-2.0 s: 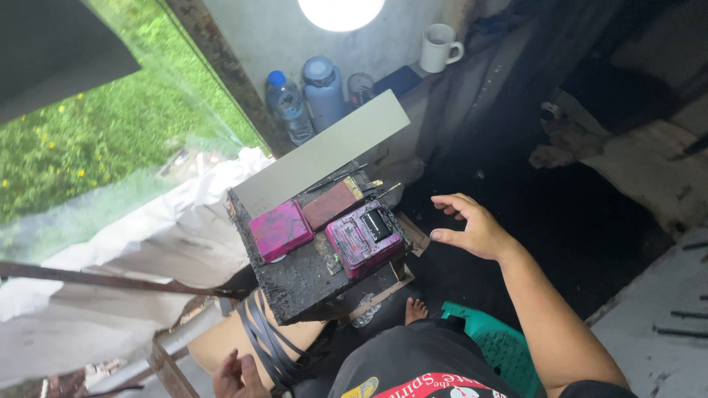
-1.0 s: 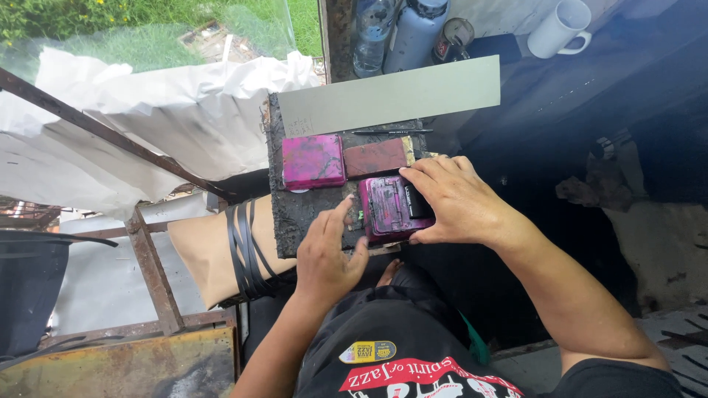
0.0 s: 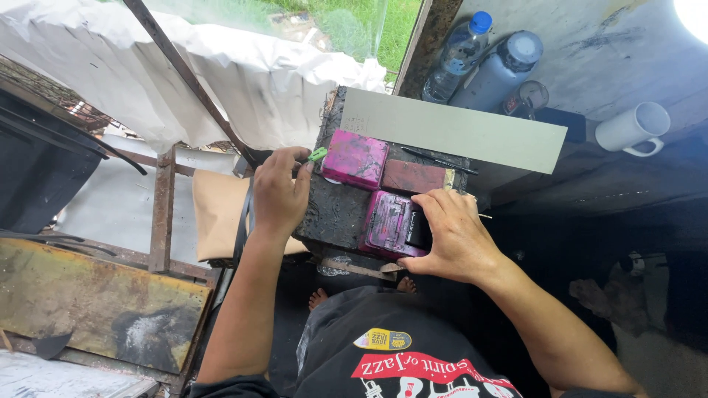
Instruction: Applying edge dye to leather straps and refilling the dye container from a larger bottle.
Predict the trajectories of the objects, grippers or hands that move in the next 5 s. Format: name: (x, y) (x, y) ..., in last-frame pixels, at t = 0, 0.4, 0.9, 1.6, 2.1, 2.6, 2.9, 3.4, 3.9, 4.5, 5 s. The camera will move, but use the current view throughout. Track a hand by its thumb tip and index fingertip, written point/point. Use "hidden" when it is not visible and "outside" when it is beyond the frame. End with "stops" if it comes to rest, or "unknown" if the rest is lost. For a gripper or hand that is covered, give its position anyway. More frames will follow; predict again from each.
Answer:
pink dye container: (397, 228) (396, 228) (401, 227) (396, 224) (396, 222) (397, 223) (398, 223) (406, 226) (413, 223) stops
pink notched container lid: (389, 222) (389, 222) (393, 220) (390, 220) (390, 218) (390, 220) (391, 220) (394, 228) (396, 253) (400, 270) (401, 271)
thin dye-stained stick: (483, 216) (483, 216) (483, 216) (483, 216) (483, 216) hidden hidden hidden (470, 213) (462, 251) (454, 256)
left hand: (307, 165)/(307, 155) (319, 160)/(320, 152) (379, 234)/(377, 210) (383, 254)/(388, 185) (382, 253)/(385, 179) (382, 255)/(395, 183) (379, 256)/(399, 183) (384, 248)/(398, 201) (374, 250)/(379, 250) (383, 284)/(378, 284) (381, 282)/(378, 286)
right hand: (408, 263)/(414, 199) (405, 263)/(415, 199) (409, 259)/(421, 200) (408, 257)/(419, 200) (408, 256)/(419, 199) (411, 257)/(422, 199) (413, 252)/(425, 199) (414, 256)/(436, 207) (480, 220)/(479, 211) (478, 257)/(478, 258) (469, 263)/(468, 262)

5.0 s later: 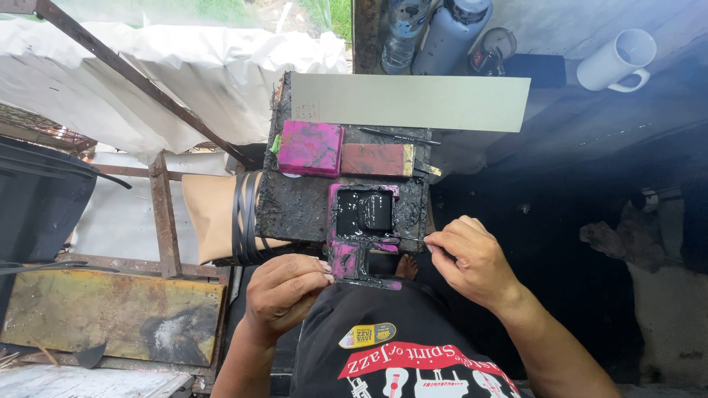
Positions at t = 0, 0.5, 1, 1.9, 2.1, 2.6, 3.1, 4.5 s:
pink notched container lid: (355, 263) (332, 249) (340, 237) (338, 243) (340, 241) (326, 236) (315, 224) (281, 185)
thin dye-stained stick: (410, 239) (413, 236) (375, 253) (364, 238) (364, 231) (369, 223) (377, 227) (379, 251)
left hand: (328, 280)/(326, 283) (292, 258)/(294, 267) (304, 248)/(315, 253) (303, 253)/(314, 257) (304, 251)/(315, 256) (290, 245)/(296, 251) (280, 224)/(273, 227) (251, 188)/(247, 175)
right hand: (430, 242)/(427, 242) (434, 244)/(433, 246) (398, 258)/(391, 257) (385, 244)/(378, 245) (385, 239)/(379, 240) (392, 232)/(387, 233) (398, 235)/(396, 236) (404, 259)/(403, 267)

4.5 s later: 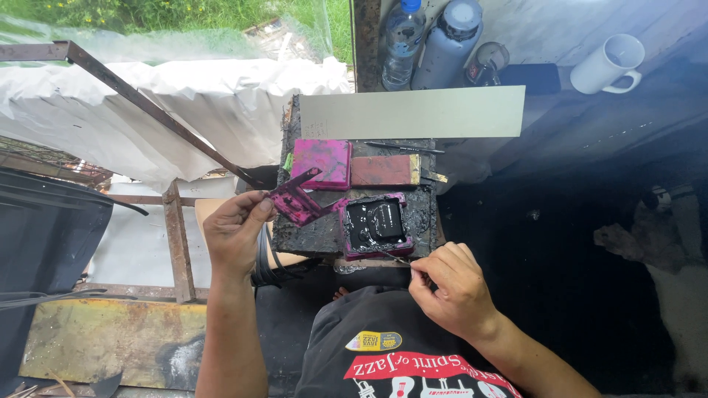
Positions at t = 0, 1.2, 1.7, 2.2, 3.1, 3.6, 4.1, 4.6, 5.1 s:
thin dye-stained stick: (393, 258) (418, 232) (429, 205) (429, 208) (431, 214) stops
large blue-grey dye bottle: (448, 46) (448, 46) (448, 46) (448, 46) (448, 46) (448, 46) (444, 41) (473, 22) (643, 62)
grey bottle cap: (461, 17) (461, 17) (461, 17) (461, 17) (461, 17) (461, 17) (454, 15) (551, 12) outside
left hand: (268, 205)/(264, 193) (267, 187)/(266, 182) (249, 192)/(251, 183) (337, 264)/(321, 240) (333, 269)/(323, 249) (310, 301)/(300, 286) (298, 302)/(287, 291) (307, 291)/(297, 276) (386, 313)/(381, 287)
right hand: (417, 264)/(417, 271) (441, 237)/(435, 234) (452, 216)/(445, 213) (404, 260)/(411, 189) (422, 171)/(430, 130) (394, 31)/outside (430, 61)/(471, 9) (462, 31)/outside (660, 71)/outside

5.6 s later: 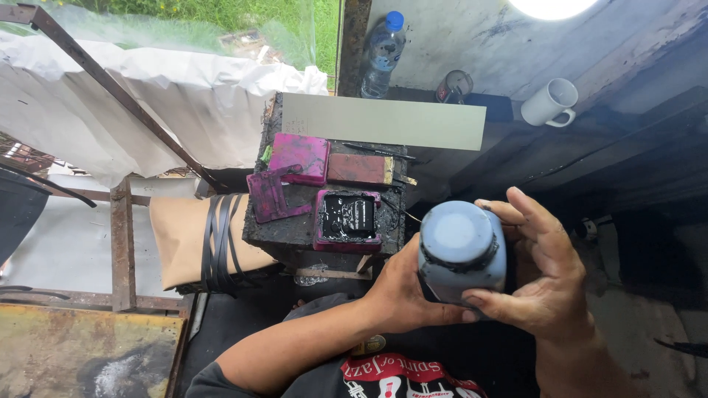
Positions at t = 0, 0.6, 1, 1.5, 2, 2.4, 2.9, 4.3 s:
large blue-grey dye bottle: (461, 254) (441, 226) (466, 218) (430, 218) (411, 213) (404, 213) (402, 213) (411, 210)
grey bottle cap: (457, 233) (373, 217) (387, 214) (342, 209) (335, 205) (333, 206) (334, 206) (313, 203)
left hand: (471, 312)/(452, 228) (450, 272)/(435, 257) (379, 258)/(364, 186) (344, 215)/(346, 177) (339, 230)/(341, 172) (343, 226)/(339, 173) (343, 210)/(332, 187) (313, 180)/(310, 224)
right hand: (473, 299)/(521, 192) (487, 267)/(456, 233) (508, 245)/(492, 212) (469, 246)/(468, 207) (460, 233)/(453, 203) (458, 228)/(450, 208) (454, 224)/(447, 210) (461, 225)/(454, 211)

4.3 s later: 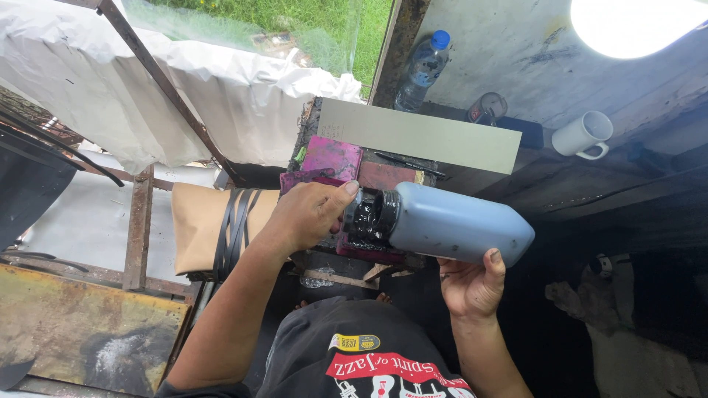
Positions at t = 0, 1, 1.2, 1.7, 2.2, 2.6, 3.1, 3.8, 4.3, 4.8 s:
large blue-grey dye bottle: (451, 224) (454, 188) (453, 184) (438, 178) (430, 176) (418, 179) (429, 182) (440, 186) (435, 191) (441, 195)
grey bottle cap: (351, 207) (292, 237) (290, 238) (294, 239) (293, 238) (293, 237) (298, 234) (303, 230) (306, 228) (309, 227)
left hand: (352, 184)/(341, 227) (290, 250)/(285, 226) (290, 252)/(283, 226) (293, 252)/(286, 227) (293, 251)/(285, 225) (295, 251)/(286, 225) (299, 249)/(287, 220) (306, 247)/(292, 216) (309, 248)/(295, 215) (313, 247)/(298, 213)
right hand: (492, 245)/(485, 230) (474, 223)/(529, 153) (471, 222)/(531, 138) (449, 215)/(505, 124) (440, 211)/(492, 123) (427, 209)/(477, 125) (450, 200)/(498, 141) (461, 204)/(505, 156) (464, 205)/(492, 175) (464, 206)/(490, 181)

